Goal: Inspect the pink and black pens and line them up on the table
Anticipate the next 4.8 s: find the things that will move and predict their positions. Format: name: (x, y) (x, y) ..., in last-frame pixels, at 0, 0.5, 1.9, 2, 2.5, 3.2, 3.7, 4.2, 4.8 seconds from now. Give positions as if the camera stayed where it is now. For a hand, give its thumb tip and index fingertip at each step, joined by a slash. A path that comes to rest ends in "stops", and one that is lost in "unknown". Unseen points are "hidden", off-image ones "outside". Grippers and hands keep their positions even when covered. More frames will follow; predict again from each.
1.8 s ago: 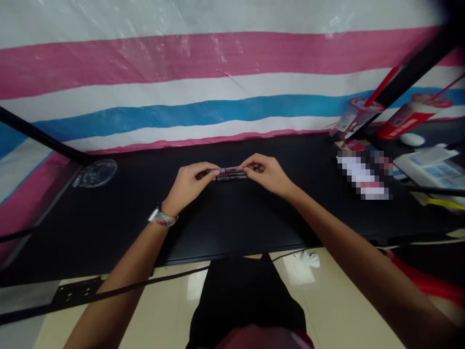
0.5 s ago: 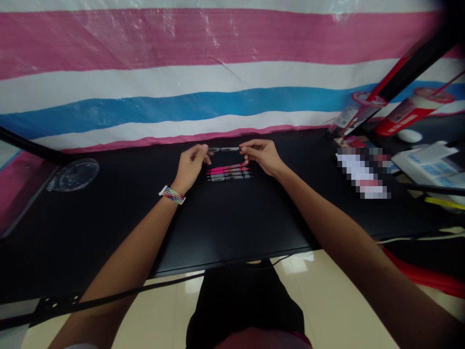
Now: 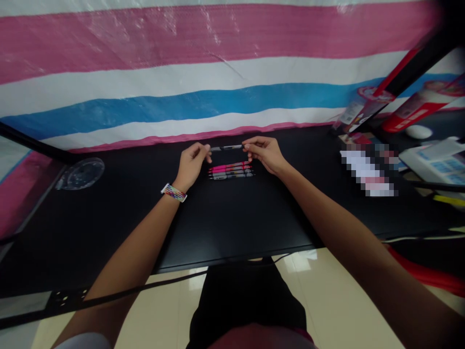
left hand: (210, 145)/(209, 156) (204, 147)/(206, 143) (215, 151)/(209, 135) (213, 149)/(209, 136) (215, 155)/(214, 152) stops
right hand: (243, 146)/(244, 144) (250, 141)/(252, 138) (243, 148)/(244, 145) (243, 148)/(243, 145) (243, 150)/(244, 147) (250, 143)/(238, 141) (251, 137)/(242, 139) (251, 134)/(242, 138) (244, 145)/(240, 144)

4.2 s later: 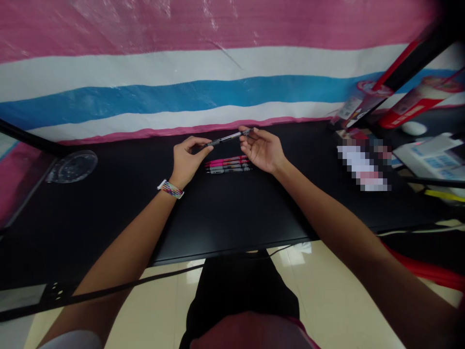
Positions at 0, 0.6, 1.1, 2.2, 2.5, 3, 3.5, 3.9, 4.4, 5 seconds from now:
black pen with grey grip: (227, 138) (225, 143) (228, 154) (227, 159) stops
black pen with grey grip: (229, 172) (229, 172) (229, 172) (226, 172) (226, 173) (227, 171) (228, 148) (226, 146) stops
left hand: (213, 147)/(211, 143) (212, 149)/(210, 145) (215, 155)/(217, 156) (212, 153)/(216, 156) (213, 150)/(216, 156) (215, 150)/(216, 161) (212, 145)/(210, 148) (211, 145)/(210, 145) (213, 148)/(219, 145) (217, 151)/(220, 145)
right hand: (249, 127)/(240, 132) (242, 139)/(238, 139) (245, 153)/(237, 152) (225, 174)/(223, 176) (225, 175)/(222, 175) (225, 174)/(220, 174) (241, 145)/(239, 147) (239, 145)/(240, 147) (243, 146)/(243, 141) (245, 143)/(241, 140)

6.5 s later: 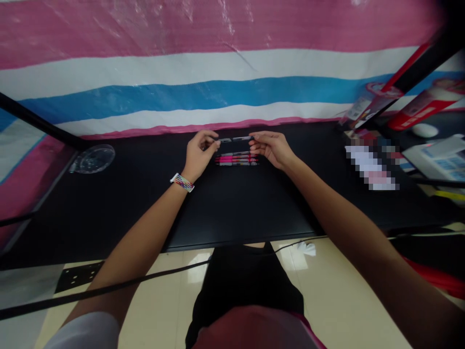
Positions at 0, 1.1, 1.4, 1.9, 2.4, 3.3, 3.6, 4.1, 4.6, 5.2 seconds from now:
black pen with grey grip: (236, 140) (243, 133) (242, 132) (238, 136) (238, 137) (239, 139) (241, 134) stops
left hand: (223, 139)/(218, 141) (211, 136)/(212, 134) (211, 136)/(212, 134) (223, 142)/(219, 140) (213, 133)/(219, 136) (222, 143)/(222, 141) (221, 143)/(222, 139) (221, 141)/(222, 138) stops
right hand: (252, 137)/(250, 136) (263, 134)/(261, 130) (265, 133)/(263, 130) (255, 137)/(252, 133) (253, 138)/(250, 133) (253, 138)/(251, 135) (264, 132)/(250, 129) (260, 135)/(255, 130) (261, 125)/(253, 129) (257, 129)/(253, 129)

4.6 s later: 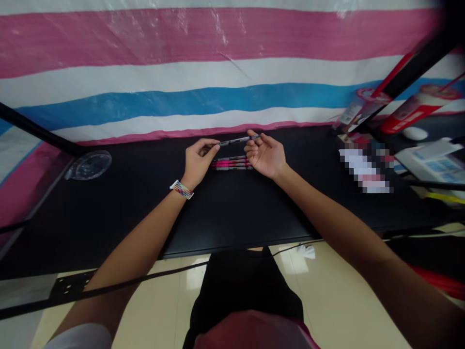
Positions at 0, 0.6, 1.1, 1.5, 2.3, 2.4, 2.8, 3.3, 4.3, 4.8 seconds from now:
black pen with grey grip: (235, 141) (233, 140) (232, 142) (235, 140) (234, 149) (233, 151) (233, 155) stops
left hand: (221, 145)/(220, 143) (219, 143)/(218, 141) (219, 143)/(218, 148) (220, 144)/(218, 147) (218, 152)/(220, 148) (218, 154)/(220, 152) (217, 156)/(221, 156) (216, 144)/(219, 141) (212, 142)/(218, 151) (216, 143)/(220, 151)
right hand: (257, 130)/(249, 134) (253, 134)/(249, 134) (246, 135)/(246, 135) (255, 132)/(249, 132) (249, 148)/(246, 148) (249, 150)/(245, 151) (250, 153)/(245, 155) (249, 144)/(244, 137) (228, 177)/(230, 178) (231, 180)/(226, 179)

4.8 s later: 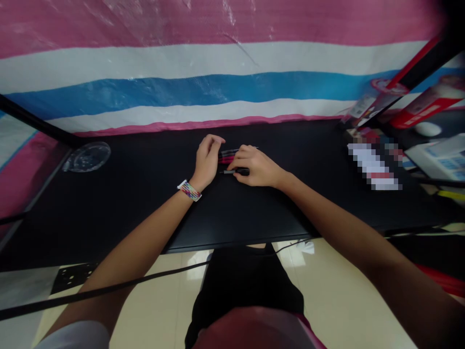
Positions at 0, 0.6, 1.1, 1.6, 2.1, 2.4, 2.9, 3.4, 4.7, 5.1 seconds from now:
black pen with grey grip: (237, 172) (238, 140) stops
left hand: (219, 135)/(223, 144) (225, 141)/(227, 143) (222, 139)/(223, 139) (224, 140)/(220, 148) (222, 136)/(221, 143) (224, 138)/(219, 138) (215, 129)/(216, 145) (221, 137)/(215, 136) (225, 138)/(221, 142) (228, 142)/(215, 119)
right hand: (234, 175)/(229, 174) (252, 135)/(248, 139) (251, 135)/(250, 134) stops

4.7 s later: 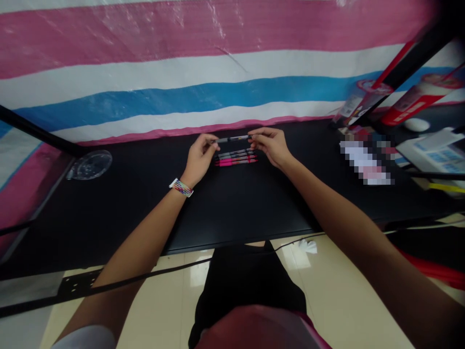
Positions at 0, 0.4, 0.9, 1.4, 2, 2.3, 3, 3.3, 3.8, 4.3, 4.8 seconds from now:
black pen with grey grip: (233, 139) (231, 140) (230, 141) (231, 142) (231, 137) (232, 136) (233, 136) (233, 137) (235, 138) (231, 140) (233, 150)
left hand: (220, 142)/(218, 146) (223, 146)/(210, 124) (222, 144)/(211, 130) (218, 141)/(216, 137) (219, 140)/(215, 138) (220, 142)/(215, 139) (221, 142)/(216, 138) (222, 143)/(217, 140) (222, 143)/(218, 140) (219, 144)/(217, 140) (216, 152)/(221, 152)
right hand: (250, 136)/(249, 135) (247, 138)/(247, 136) (247, 139)/(246, 137) (248, 140)/(246, 139) (255, 131)/(244, 133) (253, 131)/(244, 131) (254, 130)/(247, 130) (256, 129)/(249, 130) (256, 126)/(248, 131) (248, 139)/(242, 137) (250, 146)/(243, 146)

